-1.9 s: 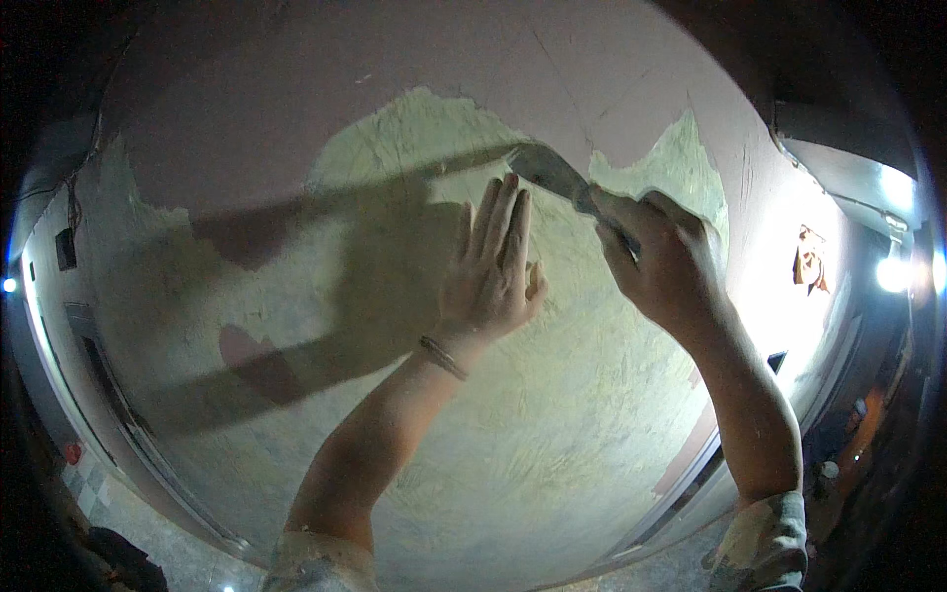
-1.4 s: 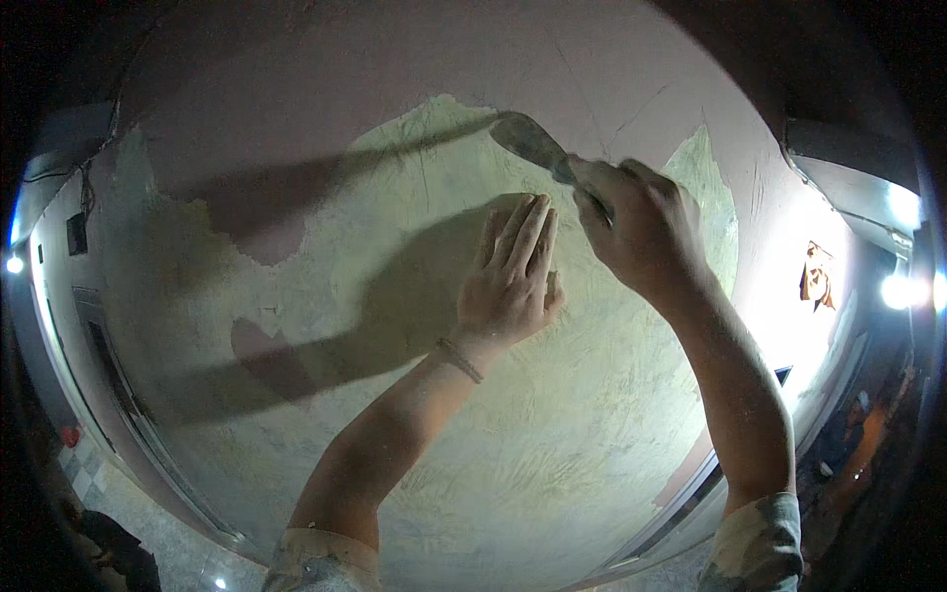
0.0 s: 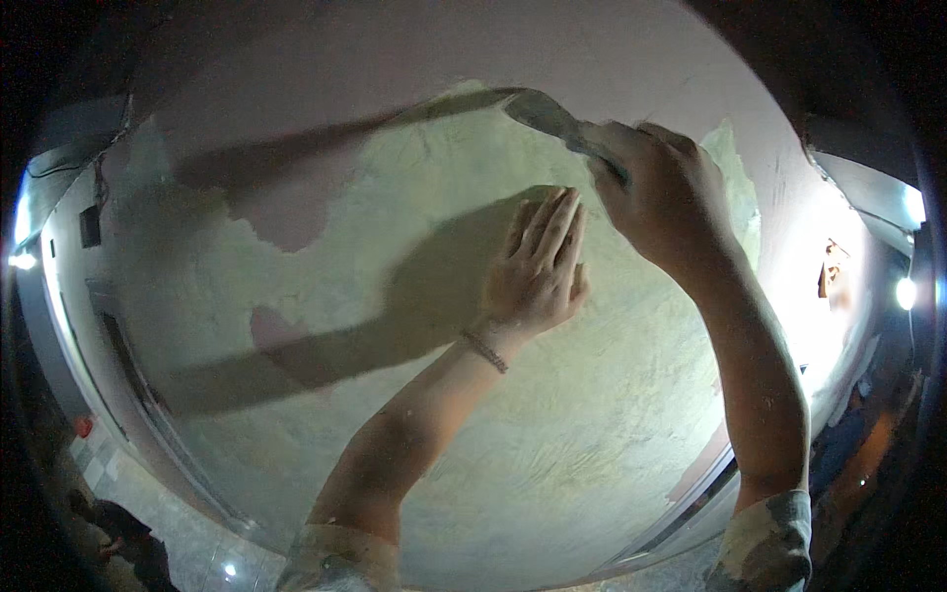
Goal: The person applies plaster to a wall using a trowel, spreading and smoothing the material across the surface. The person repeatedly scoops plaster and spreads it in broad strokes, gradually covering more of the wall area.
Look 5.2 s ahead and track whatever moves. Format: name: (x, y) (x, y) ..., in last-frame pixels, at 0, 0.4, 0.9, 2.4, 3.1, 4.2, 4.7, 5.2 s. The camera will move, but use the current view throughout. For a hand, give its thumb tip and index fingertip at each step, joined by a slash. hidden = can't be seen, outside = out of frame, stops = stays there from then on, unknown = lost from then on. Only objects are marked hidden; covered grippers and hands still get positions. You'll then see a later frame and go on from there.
metal putty knife: (571, 133) (681, 406) hidden (698, 391) (663, 246) (678, 248) (669, 228) (671, 234)
left hand: (580, 262)/(575, 201) (523, 358)/(514, 309) outside (583, 150)/(569, 83) (559, 139)/(551, 79) stops
right hand: (610, 167)/(601, 150) (680, 431)/(687, 413) outside (701, 432)/(708, 406) (679, 296)/(678, 271) (690, 294)/(687, 267) (684, 276)/(684, 256) (678, 268)/(676, 247)

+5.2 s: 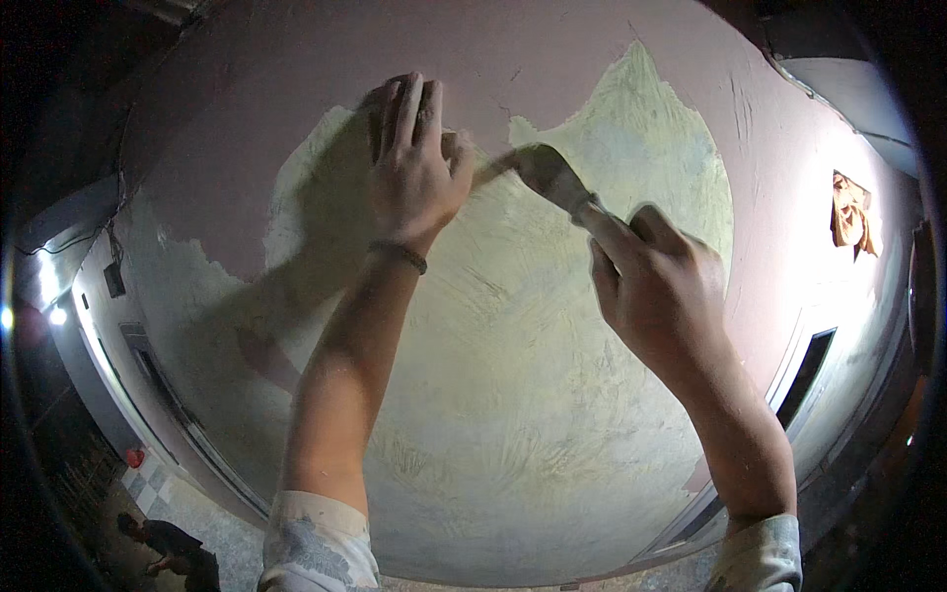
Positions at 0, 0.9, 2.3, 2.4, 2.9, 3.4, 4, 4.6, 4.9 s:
metal putty knife: (577, 200) (555, 187) (557, 220) (539, 209) (544, 214) (503, 181) (506, 177) (501, 175) (492, 168)
left hand: (457, 134)/(432, 82) (456, 135)/(432, 84) (447, 132)/(430, 89) (448, 135)/(430, 91) (441, 135)/(425, 98) (432, 135)/(417, 100) (391, 163)/(366, 118) (407, 174)/(377, 125) (410, 175)/(379, 127)
right hand: (596, 238)/(586, 214) (595, 245)/(587, 222) (582, 262)/(575, 237) (573, 260)/(565, 232) (570, 249)/(559, 223) (546, 227)/(551, 218) (538, 211)/(530, 190) (528, 202)/(520, 184) (521, 191)/(510, 171)

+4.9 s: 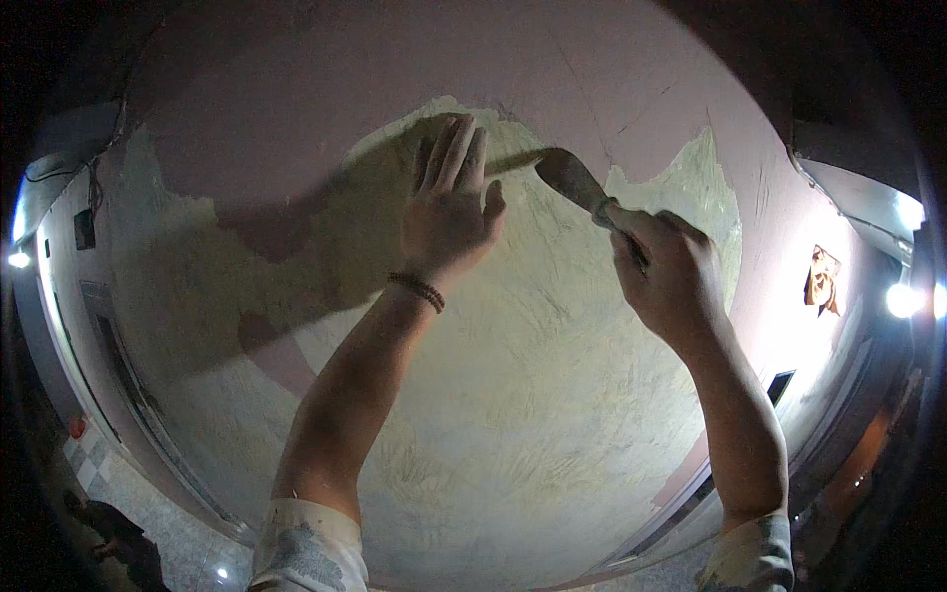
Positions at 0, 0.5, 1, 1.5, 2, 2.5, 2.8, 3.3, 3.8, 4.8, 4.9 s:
metal putty knife: (596, 203) (578, 180) (579, 186) (590, 322) (569, 541) (455, 507) (302, 379) (282, 364) (280, 368) (316, 425) (322, 430)
left hand: (489, 184)/(472, 128) (489, 187)/(479, 130) (486, 191)/(470, 133) (410, 308)/(376, 261) (367, 407)/(322, 386) (436, 503)/(452, 503) (304, 384)/(310, 389) (286, 366)/(278, 363) (283, 369)/(277, 373) (320, 433)/(309, 433) (328, 440)/(317, 440)
right hand: (619, 229)/(610, 209) (614, 221)/(604, 201) (597, 201)/(588, 189) (607, 357)/(605, 340) (575, 551)/(577, 545) (469, 547)/(469, 527) (534, 406)/(551, 375) (560, 375)/(577, 347) (559, 380)/(580, 351) stops

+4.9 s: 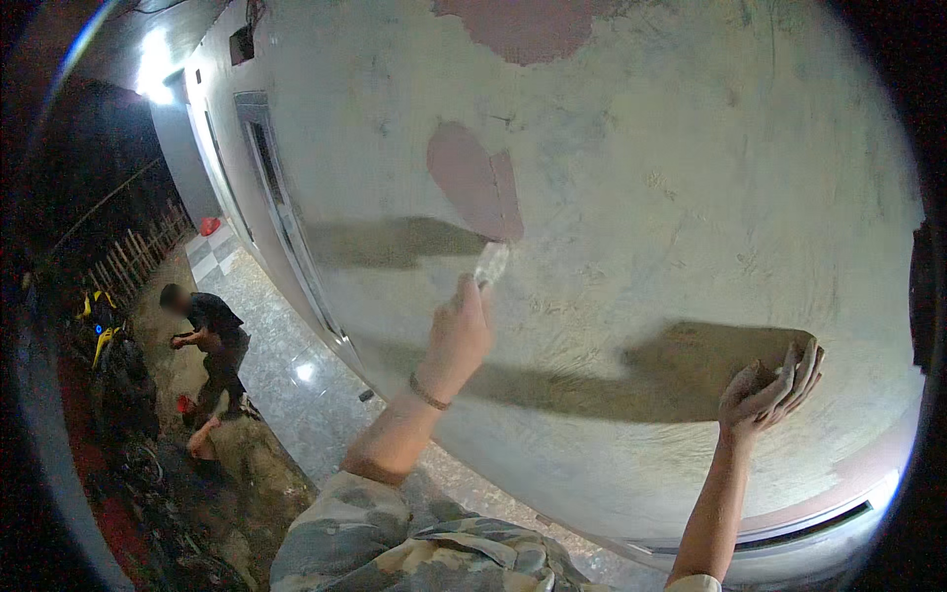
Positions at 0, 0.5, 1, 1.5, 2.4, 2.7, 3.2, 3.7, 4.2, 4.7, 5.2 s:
metal putty knife: (484, 281) (539, 321) (537, 283) (534, 277) (530, 266) (526, 217) (522, 216) (546, 312) (603, 350) (633, 378) (662, 342)
left hand: (487, 295)/(473, 289) (536, 303)/(548, 320) (533, 267)/(541, 291) (531, 261)/(543, 289) (532, 248)/(539, 273) (515, 197)/(522, 232) (519, 190)/(527, 222) (540, 293)/(542, 318) (615, 333)/(606, 349) (663, 362)/(644, 358) (672, 340)/(656, 350)
right hand: (759, 364)/(793, 347) (558, 395)/(568, 370) (519, 345)/(522, 339) (513, 335)/(516, 326) (504, 318)/(507, 306) (498, 287)/(500, 281) (501, 273)/(512, 270) (521, 362)/(529, 344) (575, 395)/(583, 369) (602, 410)/(607, 382) (622, 403)/(627, 373)

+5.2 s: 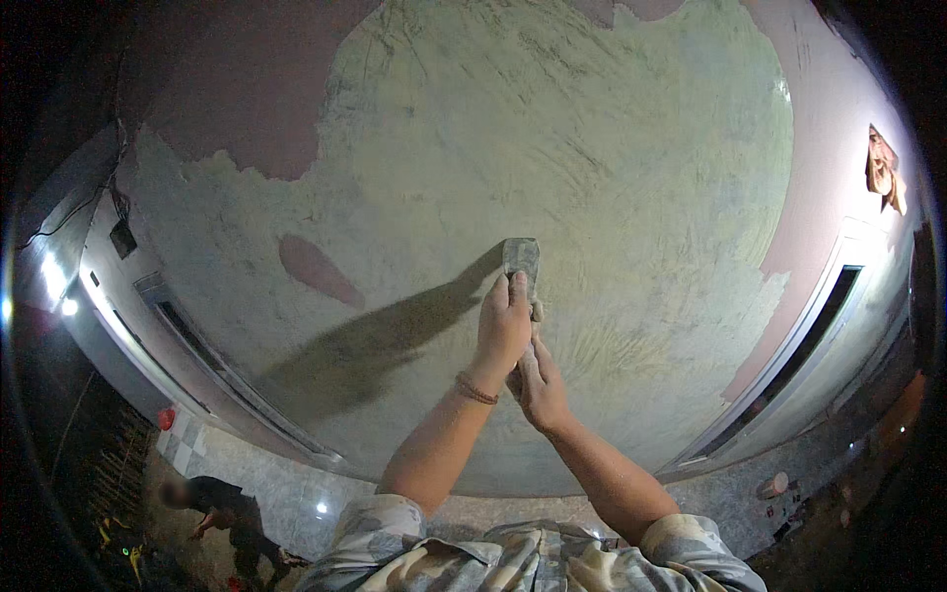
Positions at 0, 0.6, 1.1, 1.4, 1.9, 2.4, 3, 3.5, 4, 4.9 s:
metal putty knife: (521, 293) (613, 406) (694, 165) (658, 91) (669, 99) (650, 66) (664, 64) (674, 76) (660, 60) (624, 50)
left hand: (521, 287)/(522, 302) (591, 376)/(582, 365) (536, 33)/outside (527, 35)/outside (516, 31)/outside (521, 35)/outside (519, 32)/outside (518, 32)/outside (516, 34)/outside (515, 36)/outside
right hand: (520, 358)/(517, 334) (602, 436)/(619, 424) (714, 229)/(713, 186) (686, 142)/(684, 118) (684, 131)/(680, 104) (684, 114)/(677, 89) (700, 110)/(694, 91) (699, 111)/(692, 92) (694, 112)/(686, 90) (658, 97)/(652, 76)

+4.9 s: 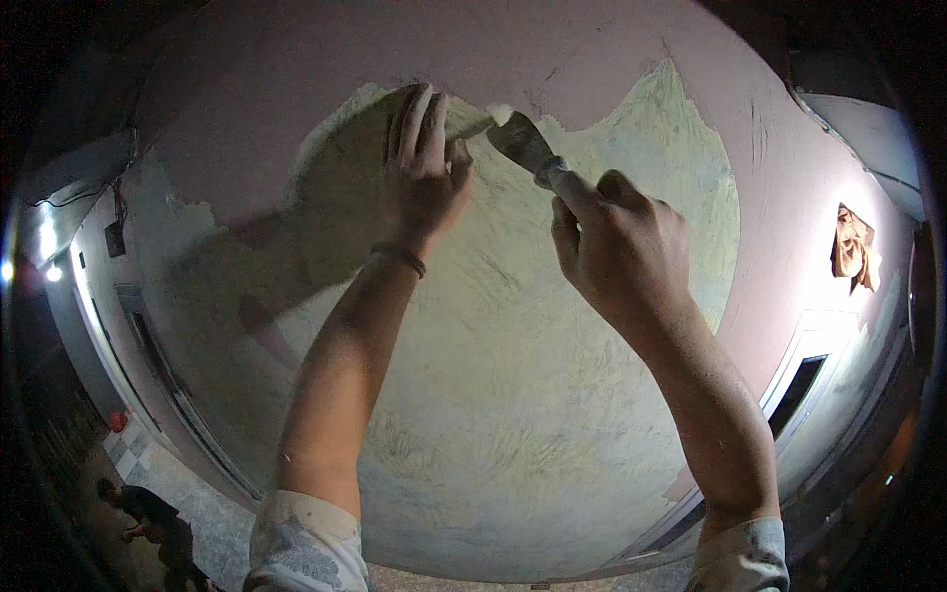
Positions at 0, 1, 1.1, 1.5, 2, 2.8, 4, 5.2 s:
metal putty knife: (543, 164) (543, 164) (530, 149) (524, 143) (583, 154) (568, 146) (573, 160) (520, 108)
left hand: (457, 144)/(441, 92) (441, 145)/(409, 98) (443, 146)/(412, 100) (448, 153)/(417, 103) (444, 241)/(420, 174) outside/(416, 577) (394, 177)/(367, 128) (392, 187)/(372, 138)
right hand: (572, 212)/(569, 190) (571, 206)/(568, 184) (567, 195)/(563, 173) (563, 183)/(561, 159) (610, 199)/(596, 168) (596, 188)/(583, 162) (594, 190)/(584, 167) (550, 151)/(543, 123)

